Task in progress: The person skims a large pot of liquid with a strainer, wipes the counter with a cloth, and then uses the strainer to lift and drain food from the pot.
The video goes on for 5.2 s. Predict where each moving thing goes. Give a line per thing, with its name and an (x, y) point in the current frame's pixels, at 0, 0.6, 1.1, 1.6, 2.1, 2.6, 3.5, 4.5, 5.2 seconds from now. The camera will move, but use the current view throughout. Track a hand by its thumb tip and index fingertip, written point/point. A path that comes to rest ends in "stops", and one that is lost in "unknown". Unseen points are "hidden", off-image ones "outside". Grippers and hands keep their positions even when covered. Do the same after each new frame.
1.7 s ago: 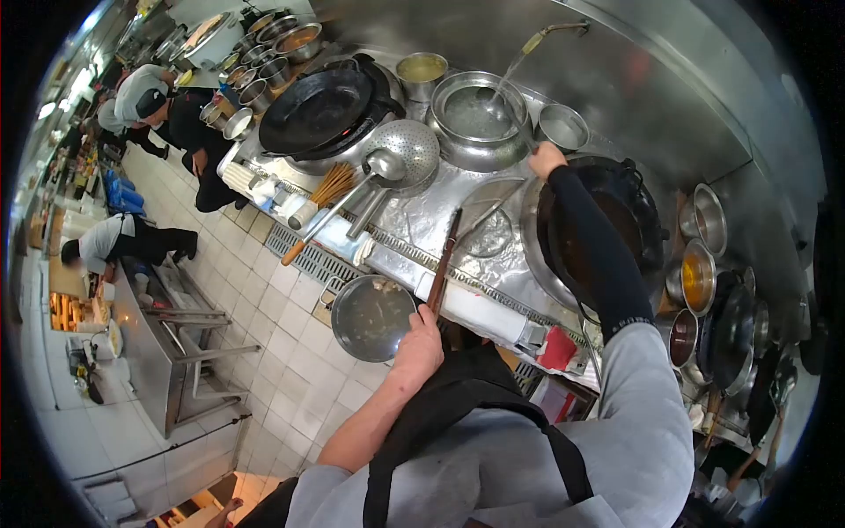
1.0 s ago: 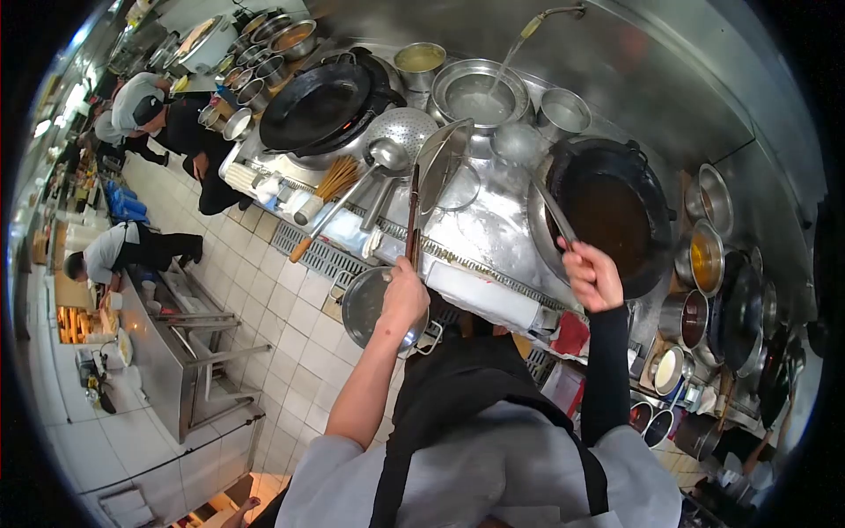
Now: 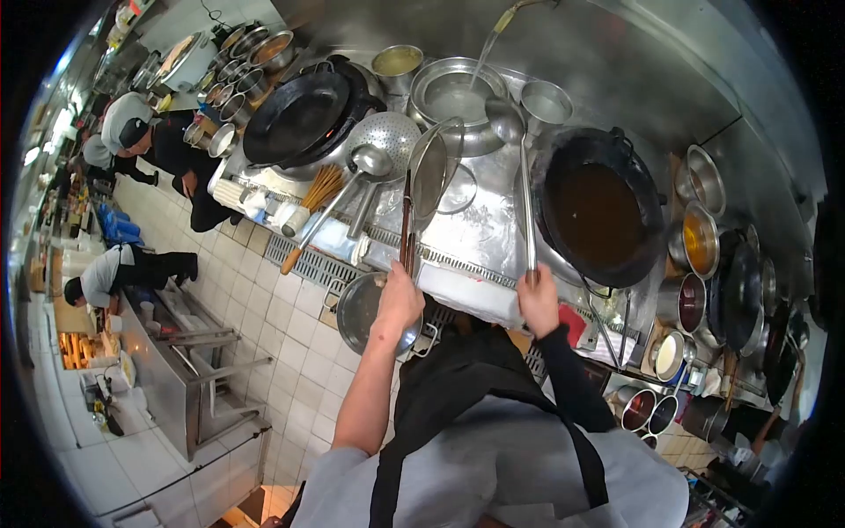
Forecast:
long steel ladle: (511, 132) (462, 106) (495, 144) (506, 262) (508, 202) (487, 97) (538, 58) (485, 115) (488, 252)
small fine-mesh skimmer with wooden handle: hidden hidden hidden hidden (445, 177) (435, 188) (435, 192) (429, 188) hidden
left hand: (412, 288)/(394, 264) (417, 306)/(397, 282) (402, 292)/(389, 273) (412, 278)/(401, 260) (413, 279)/(404, 263) (416, 304)/(398, 282) (420, 313)/(401, 291) (421, 307)/(405, 290) (401, 283)/(390, 267)
right hand: (523, 279)/(530, 269) (493, 130)/(487, 133) (554, 233)/(540, 231) (528, 353)/(524, 351) (509, 329)/(520, 312) (491, 154)/(497, 158) (565, 112)/(541, 107) (529, 181)/(523, 184) (495, 338)/(495, 336)

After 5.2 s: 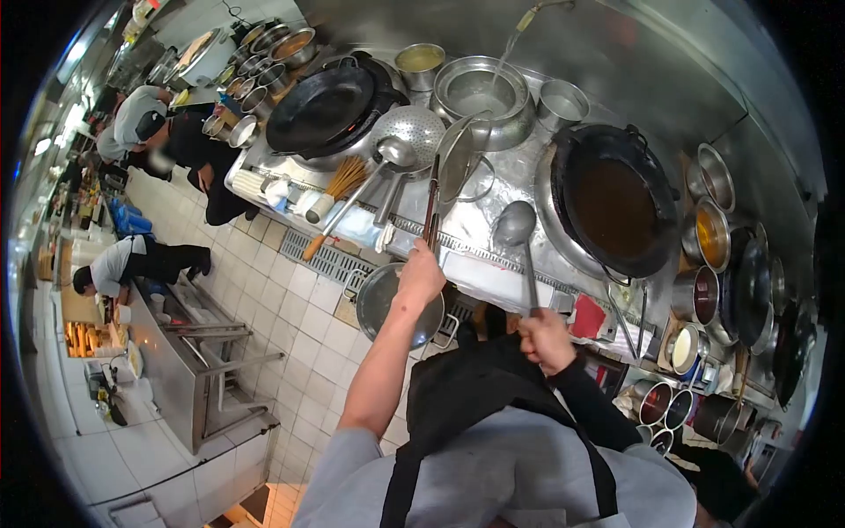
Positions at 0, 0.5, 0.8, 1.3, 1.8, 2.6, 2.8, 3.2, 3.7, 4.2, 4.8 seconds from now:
long steel ladle: (519, 231) (489, 211) (542, 140) (495, 96) (512, 117) (506, 212) (529, 208) (536, 191) (550, 147) (526, 167) (669, 148)
large mesh strainer with long wooden handle: (457, 161) (455, 153) (462, 177) (460, 184) (445, 171) (455, 154) (454, 168) (469, 184) (475, 182) (502, 207) (502, 205)
small fine-mesh skimmer with wooden handle: hidden hidden hidden hidden (444, 175) (457, 183) (460, 186) (467, 190) (475, 191) (502, 214) (505, 211)
left hand: (429, 266)/(418, 250) (424, 262)/(410, 238) (438, 289)/(422, 265) (442, 303)/(424, 281) (437, 284)/(425, 271) (428, 259)/(417, 240) (435, 280)/(422, 259) (451, 303)/(440, 278) (469, 297)/(463, 292) (483, 309)/(482, 308) (497, 310)/(491, 310)
right hand: (526, 315)/(525, 315) (505, 317)/(506, 301) (534, 282)/(537, 272) (506, 135)/(508, 137) (560, 192)/(551, 193) (516, 324)/(526, 307) (536, 329)/(550, 309) (545, 325)/(559, 303) (567, 289)/(579, 266) (554, 295)/(564, 272) (639, 289)/(649, 271)

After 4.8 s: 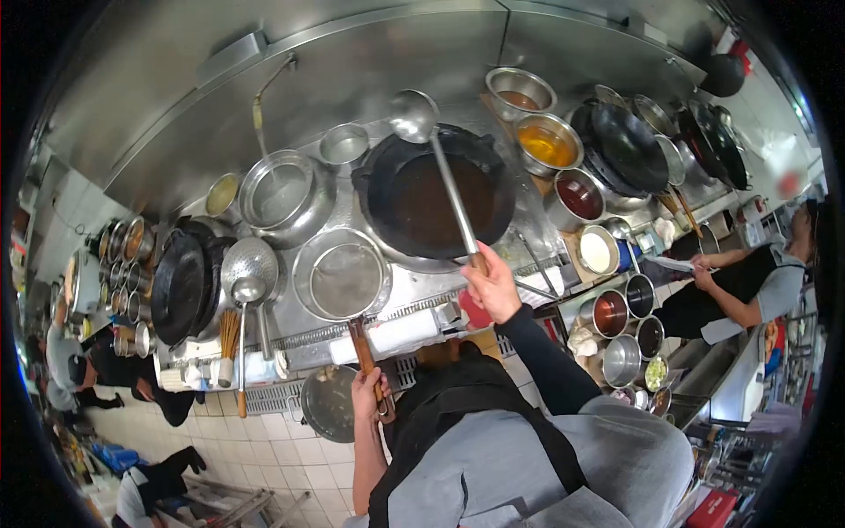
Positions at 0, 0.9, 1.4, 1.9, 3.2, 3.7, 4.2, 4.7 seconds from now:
long steel ladle: (419, 125) (540, 189) (543, 192) (536, 194) stops
small fine-mesh skimmer with wooden handle: (346, 280) (348, 282) (348, 282) (349, 283) (460, 199) (432, 181) (492, 159) (443, 212)
left hand: (380, 369)/(377, 371) (399, 433)/(405, 441) (387, 421)/(391, 423) (376, 389)/(380, 385) (400, 438)/(401, 438) (400, 433)/(401, 434) (403, 432)/(407, 432) (402, 424)/(405, 424)
right hand: (464, 274)/(469, 247) (566, 284)/(571, 262) (565, 293)/(563, 283) (395, 386)/(399, 382) (520, 271)/(518, 268) (502, 250)/(501, 249) (548, 251)/(549, 231) (523, 269)/(524, 273)

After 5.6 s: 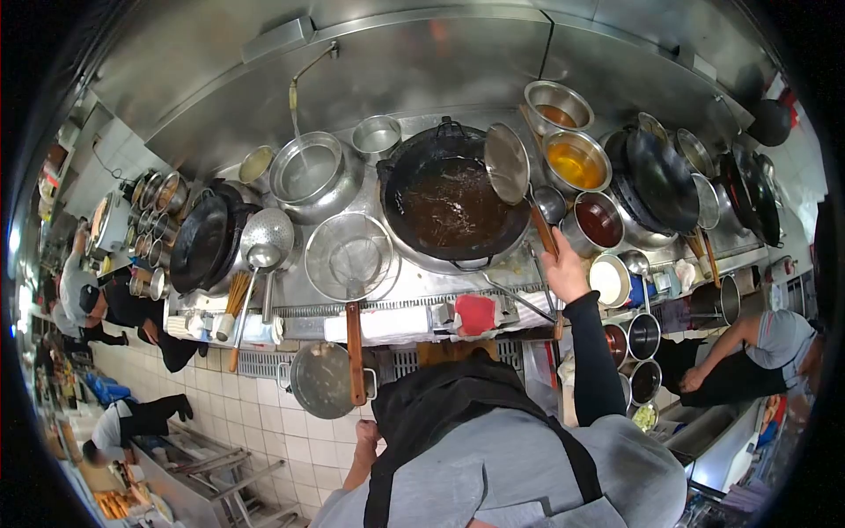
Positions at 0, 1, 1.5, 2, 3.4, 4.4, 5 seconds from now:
small fine-mesh skimmer with wooden handle: (508, 166) (463, 180) (515, 185) (452, 204) (305, 147) (454, 193) (454, 193)
left hand: (373, 422)/(375, 424) (376, 425)/(378, 430) (374, 420)/(376, 424) (365, 412)/(367, 414) (359, 478)/(360, 480) (350, 436)/(352, 436) (367, 464)/(368, 464)
right hand: (545, 253)/(555, 228) (512, 246)/(510, 245) (552, 276)/(557, 259) (513, 279)/(510, 276) (316, 201)/(317, 189) (458, 419)/(454, 416) (503, 479)/(503, 482)

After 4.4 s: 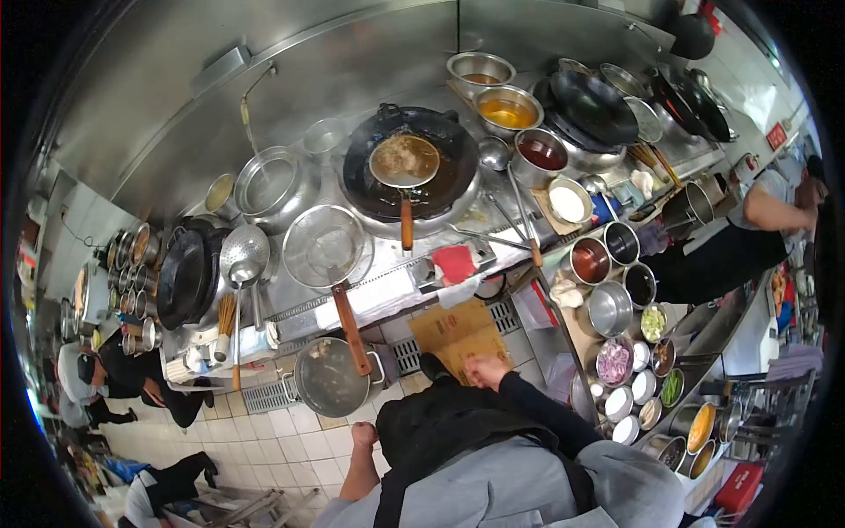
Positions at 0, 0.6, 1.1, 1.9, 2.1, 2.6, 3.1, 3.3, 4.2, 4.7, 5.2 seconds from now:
left hand: (370, 426)/(372, 425) (394, 449)/(396, 450) (390, 445)/(391, 445) (347, 447)/(348, 448) (347, 447)/(348, 447) (356, 464)/(357, 463) (349, 451)/(351, 454) stops
right hand: (467, 363)/(463, 363) (537, 428)/(538, 431) (521, 405)/(518, 402) (481, 421)/(477, 424) (478, 418)/(478, 426) (472, 417)/(470, 423) stops

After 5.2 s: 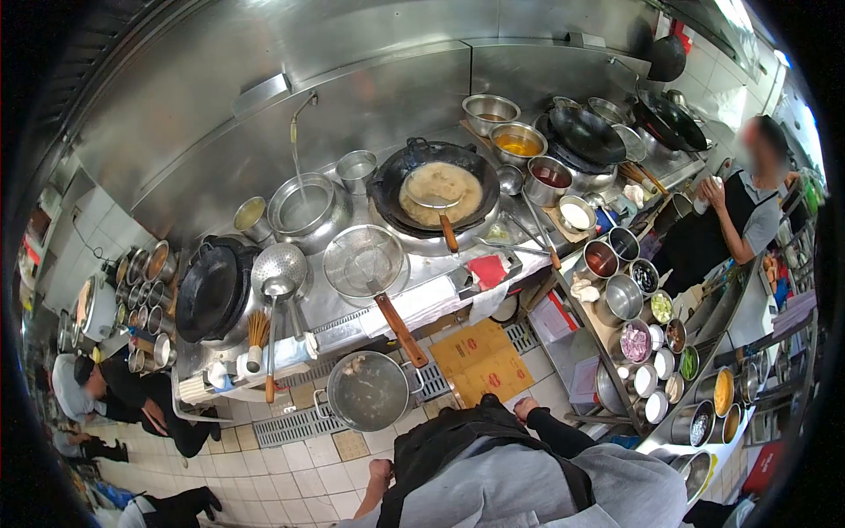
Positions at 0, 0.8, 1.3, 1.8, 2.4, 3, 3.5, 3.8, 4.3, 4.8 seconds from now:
small fine-mesh skimmer with wooden handle: (436, 189) (436, 189) (436, 189) (447, 177) (465, 193) (442, 181) (465, 160) (461, 196) (435, 191) (476, 180)
left hand: (390, 462)/(391, 464) (398, 466)/(400, 471) (417, 439)/(419, 441) (451, 433)/(452, 436) (421, 413)/(424, 411) (437, 430)/(438, 434) (440, 425)/(439, 429) (436, 417)/(436, 422) (440, 426)/(439, 429) (436, 434)/(433, 435)
right hand: (514, 410)/(514, 416) (505, 376)/(503, 380) (462, 255)/(452, 260) (512, 201)/(507, 204) (521, 224)/(518, 224) (492, 208)/(493, 211) (521, 198)/(522, 194) (523, 215)/(525, 218) (508, 210)/(507, 212) (530, 208)/(528, 206)

